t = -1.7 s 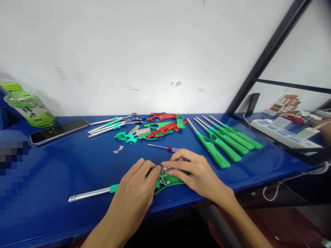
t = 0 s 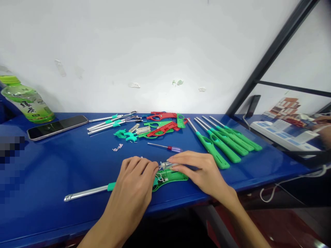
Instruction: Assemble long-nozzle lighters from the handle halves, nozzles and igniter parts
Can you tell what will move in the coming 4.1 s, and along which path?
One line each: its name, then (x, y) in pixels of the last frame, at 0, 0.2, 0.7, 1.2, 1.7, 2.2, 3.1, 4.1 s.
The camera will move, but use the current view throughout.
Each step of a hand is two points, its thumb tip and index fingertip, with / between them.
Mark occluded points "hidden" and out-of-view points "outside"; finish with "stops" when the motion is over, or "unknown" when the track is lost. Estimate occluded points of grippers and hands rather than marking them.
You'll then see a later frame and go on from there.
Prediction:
clear lighter fuel tank: (169, 165) (169, 166) (170, 165) (170, 165) (173, 168) (173, 172) stops
left hand: (152, 169)/(159, 169) (149, 171)/(160, 169) (151, 169)/(158, 168) (151, 169)/(159, 168) (153, 177)/(159, 169) (149, 184)/(156, 173) (149, 185)/(157, 174) (140, 188)/(162, 175)
right hand: (173, 168)/(168, 164) (172, 169)/(167, 165) (170, 168)/(166, 163) (170, 169)/(166, 164) (173, 171)/(167, 166) (174, 175)/(166, 171) stops

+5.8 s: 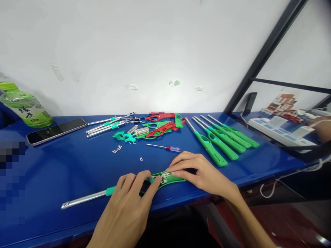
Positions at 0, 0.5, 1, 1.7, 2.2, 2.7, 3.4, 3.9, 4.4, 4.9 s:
green handle half cover: (178, 120) (178, 120) (178, 120) (178, 120) (178, 120) (178, 120) (178, 120) (178, 120) (180, 121) (177, 107)
left hand: (136, 192)/(161, 176) (138, 192)/(160, 176) (141, 193)/(158, 176) (146, 187)/(150, 171) (146, 188)/(153, 168) (155, 191)/(153, 172) (154, 191)/(152, 175) stops
right hand: (172, 175)/(164, 173) (172, 176)/(165, 175) (166, 187)/(158, 172) (161, 192)/(149, 183) (161, 192)/(149, 183) (161, 191)/(152, 185) (173, 128)/(169, 118) (177, 124)/(177, 120) (177, 123)/(178, 119) (180, 110)/(178, 108)

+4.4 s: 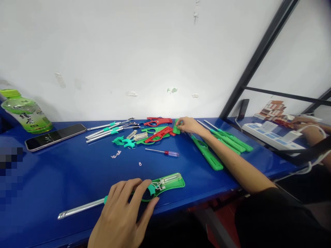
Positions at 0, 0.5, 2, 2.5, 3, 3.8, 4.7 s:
green long-nozzle lighter body: (129, 194) (128, 194) (110, 202) (125, 195) (130, 195) (127, 196) (130, 194)
green handle half cover: (177, 126) (174, 113) (145, 186) (148, 184) (152, 187) (151, 187) (153, 188)
left hand: (152, 198)/(150, 181) (151, 196)/(151, 183) (107, 199)/(117, 205) (122, 195)/(133, 181) (122, 196)/(136, 185) (109, 204)/(135, 187) (117, 200)/(123, 193)
right hand: (175, 129)/(175, 125) (177, 117)/(175, 115) (159, 192)/(147, 177) (166, 187)/(157, 173) (164, 193)/(156, 179) (164, 190)/(152, 178) (164, 191)/(156, 180)

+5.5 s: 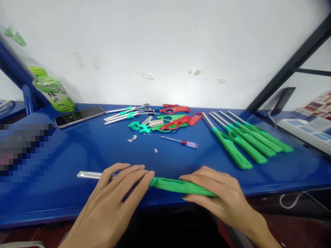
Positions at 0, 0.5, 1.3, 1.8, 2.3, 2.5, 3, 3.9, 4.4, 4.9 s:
green long-nozzle lighter body: (152, 182) (139, 197) (135, 197) (138, 184) (137, 181) (137, 180) (130, 181) (137, 178) (134, 178) (131, 182)
green handle half cover: (182, 185) (185, 189) (175, 193) (167, 186) (167, 181) (166, 177) (160, 176) (163, 180) (162, 178) (163, 183)
left hand: (128, 193)/(153, 177) (130, 218)/(161, 198) (138, 200)/(162, 186) (135, 186)/(151, 179) (141, 185)/(152, 172) (143, 187)/(154, 167) (143, 183)/(149, 170) (146, 185)/(157, 172) (143, 184)/(156, 173) (152, 186)/(164, 175)
right hand: (187, 199)/(183, 181) (187, 206)/(189, 201) (177, 202)/(173, 184) (182, 198)/(174, 181) (188, 189)/(179, 177) (189, 185)/(178, 177) (181, 181)/(179, 167) (184, 205)/(176, 179) (184, 192)/(174, 181) (176, 198)/(169, 182)

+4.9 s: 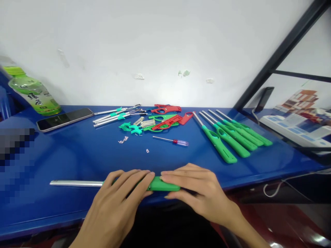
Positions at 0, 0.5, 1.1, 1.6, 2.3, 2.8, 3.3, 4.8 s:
green long-nozzle lighter body: (121, 184) (117, 181) (115, 177) stops
green handle half cover: (154, 183) (151, 178) (143, 174) stops
small purple and red screwdriver: (173, 141) (173, 141) (173, 141) (173, 144) (173, 143) (174, 143) (190, 142) (200, 147)
tiny metal screw: hidden hidden hidden hidden hidden (129, 134) (150, 143) (168, 159)
left hand: (143, 187)/(155, 175) (138, 185)/(151, 173) (127, 153)/(134, 147) (120, 136)/(122, 141) (123, 133)/(125, 137) (126, 136)/(129, 138) (147, 143)/(151, 145) (166, 157)/(175, 159)
right hand: (166, 196)/(159, 181) (166, 189)/(156, 175) (180, 147)/(174, 138) (182, 147)/(176, 144) (183, 147)/(176, 144) (183, 146)/(177, 142) (203, 135)/(200, 132) (220, 138)/(217, 135)

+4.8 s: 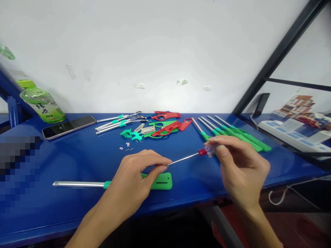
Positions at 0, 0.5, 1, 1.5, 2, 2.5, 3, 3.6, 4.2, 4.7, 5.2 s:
small purple and red screwdriver: (198, 154) (197, 157) (182, 165) (176, 164) (175, 164) (178, 164) (177, 163) (179, 166) (178, 161) (177, 164) (176, 160)
tiny metal screw: (168, 165) (171, 168) (171, 175) hidden hidden hidden hidden hidden hidden hidden hidden
left hand: (166, 164)/(174, 165) (167, 168)/(175, 167) (168, 176)/(177, 177) (170, 177)/(174, 175) (171, 171)/(174, 180) (172, 173)/(172, 178) (171, 172)/(173, 177) (171, 172)/(172, 180) (172, 171)/(172, 176) (171, 171)/(174, 179) (167, 170)/(175, 181)
right hand: (216, 145)/(213, 143) (214, 147)/(219, 139) (186, 157)/(183, 151) (173, 158)/(167, 150) (171, 152)/(165, 148) (162, 158)/(174, 162) (163, 155)/(189, 156) (176, 158)/(174, 169) (164, 170)/(182, 152) (170, 158)/(167, 163) (169, 155)/(167, 156)

